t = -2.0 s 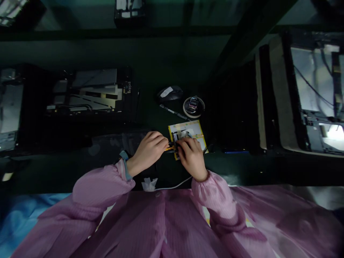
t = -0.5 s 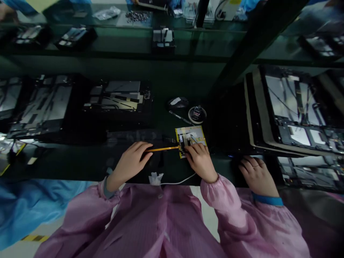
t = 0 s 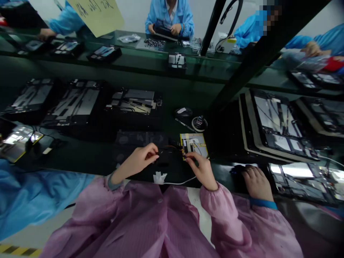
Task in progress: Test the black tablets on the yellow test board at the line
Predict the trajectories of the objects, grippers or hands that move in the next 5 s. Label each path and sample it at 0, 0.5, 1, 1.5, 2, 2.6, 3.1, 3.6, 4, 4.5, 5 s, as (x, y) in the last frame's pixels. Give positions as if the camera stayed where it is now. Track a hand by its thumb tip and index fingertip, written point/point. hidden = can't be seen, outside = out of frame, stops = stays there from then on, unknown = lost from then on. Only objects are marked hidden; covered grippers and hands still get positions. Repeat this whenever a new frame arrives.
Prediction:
orange flex cable: (172, 148) (183, 151) (177, 146) (175, 149) (173, 151) (183, 150) (188, 152) (182, 150) (185, 151) (183, 151) (192, 163)
left hand: (158, 156)/(159, 155) (179, 157)/(186, 155) (182, 162)/(184, 163) (179, 161)/(184, 161) (178, 159)/(180, 158) (179, 159)/(179, 161) (186, 166)/(188, 167) (186, 160)/(187, 162) (184, 157)/(186, 159) (184, 159)/(185, 160) (178, 164)/(181, 165)
right hand: (189, 158)/(186, 157) (184, 161)/(187, 147) (187, 158)/(177, 150) (183, 161)/(177, 156) (181, 160)/(178, 158) (186, 156)/(183, 155) (199, 155)/(197, 157) (193, 160)/(190, 161) (192, 159)/(189, 155) (189, 159)/(185, 158) (187, 171)/(185, 170)

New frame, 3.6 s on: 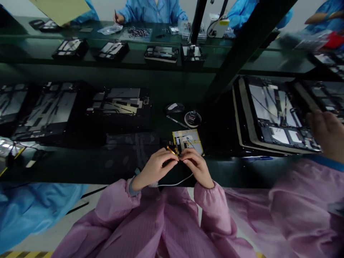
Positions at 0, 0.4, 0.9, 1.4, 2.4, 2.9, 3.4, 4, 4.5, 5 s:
orange flex cable: (172, 150) (176, 152) (174, 151) (185, 163) (174, 154) (178, 152) stops
left hand: (177, 161)/(178, 163) (174, 158)/(178, 159) (175, 160)/(176, 161) (168, 166)/(172, 167) (167, 163)/(169, 162) (171, 164)/(169, 166) (172, 164)/(174, 158) (173, 159)/(173, 162) stops
right hand: (184, 160)/(181, 161) (183, 159)/(181, 155) (180, 160)/(177, 159) (180, 172)/(177, 172) (175, 173)/(169, 162) (175, 166)/(170, 157) (179, 157)/(176, 156) (179, 157)/(177, 158) stops

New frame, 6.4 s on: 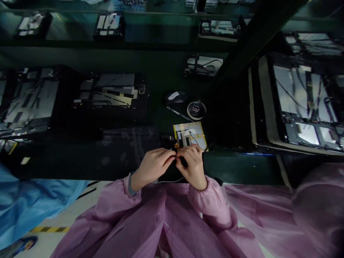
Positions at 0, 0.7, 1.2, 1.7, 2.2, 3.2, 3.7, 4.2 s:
black tablet: (130, 147) (130, 147) (130, 147) (130, 147) (130, 147) (133, 144) (134, 139) (138, 139)
orange flex cable: (177, 147) (177, 146) (177, 147) (177, 146) (177, 146) (186, 143) (194, 150) (182, 141)
left hand: (173, 156)/(175, 156) (173, 156)/(174, 157) (172, 156)/(174, 157) (172, 155)/(174, 155) (172, 156)/(173, 158) (97, 149)/(100, 141) (91, 142)/(98, 133) (85, 137)/(101, 131)
right hand: (178, 156)/(176, 158) (180, 154)/(177, 154) (179, 156)/(176, 157) (178, 156)/(175, 157) (177, 157)/(175, 156) (191, 133)/(189, 128) (190, 134)/(188, 128) (195, 150)/(191, 138)

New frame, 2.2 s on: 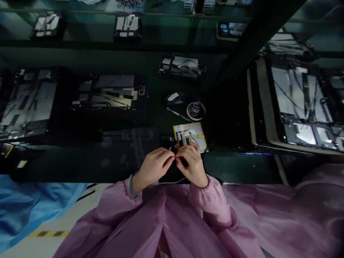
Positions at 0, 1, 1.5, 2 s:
orange flex cable: (177, 147) (186, 144) (194, 150) (183, 143)
left hand: (173, 157)/(174, 159) (97, 151)/(100, 143) (90, 144)/(97, 135) (85, 139)/(100, 133)
right hand: (178, 158)/(176, 157) (191, 134)/(188, 129) (190, 135)/(188, 129) (196, 151)/(192, 140)

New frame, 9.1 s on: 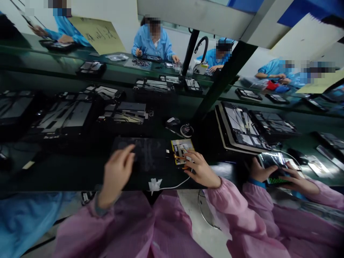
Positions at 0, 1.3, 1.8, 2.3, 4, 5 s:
black tablet: (139, 154) (139, 154) (139, 154) (139, 154) hidden (133, 166)
orange flex cable: (182, 158) (185, 152) (167, 160) (166, 160) (166, 156) (166, 156)
left hand: (137, 154)/(138, 147) (172, 151)/(172, 148) stops
right hand: (185, 169)/(184, 168) (194, 145)/(183, 153) (174, 151)/(175, 150) (173, 151)/(174, 148) (228, 167)/(225, 163) (157, 166)/(158, 174)

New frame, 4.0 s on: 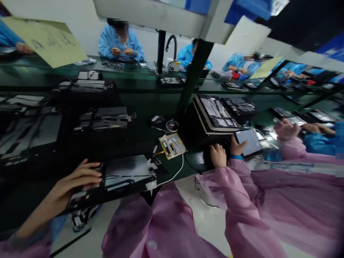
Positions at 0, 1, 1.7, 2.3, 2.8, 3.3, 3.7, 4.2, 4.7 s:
black tablet: hidden (126, 172) (126, 173) (129, 159) (132, 155) (125, 157) (125, 159) (122, 156) (125, 156)
orange flex cable: (159, 153) (159, 153) (159, 153) (159, 153) hidden hidden hidden (153, 160) (176, 163)
blue pen: hidden (168, 170) (209, 154) (208, 150) stops
right hand: (213, 149)/(211, 147) (150, 165)/(153, 172) (209, 152)/(210, 150) (165, 158)/(163, 151) (155, 145)/(157, 143) (173, 147)/(172, 146) (158, 151)/(157, 152) (159, 151)/(161, 154) (161, 154)/(158, 150)

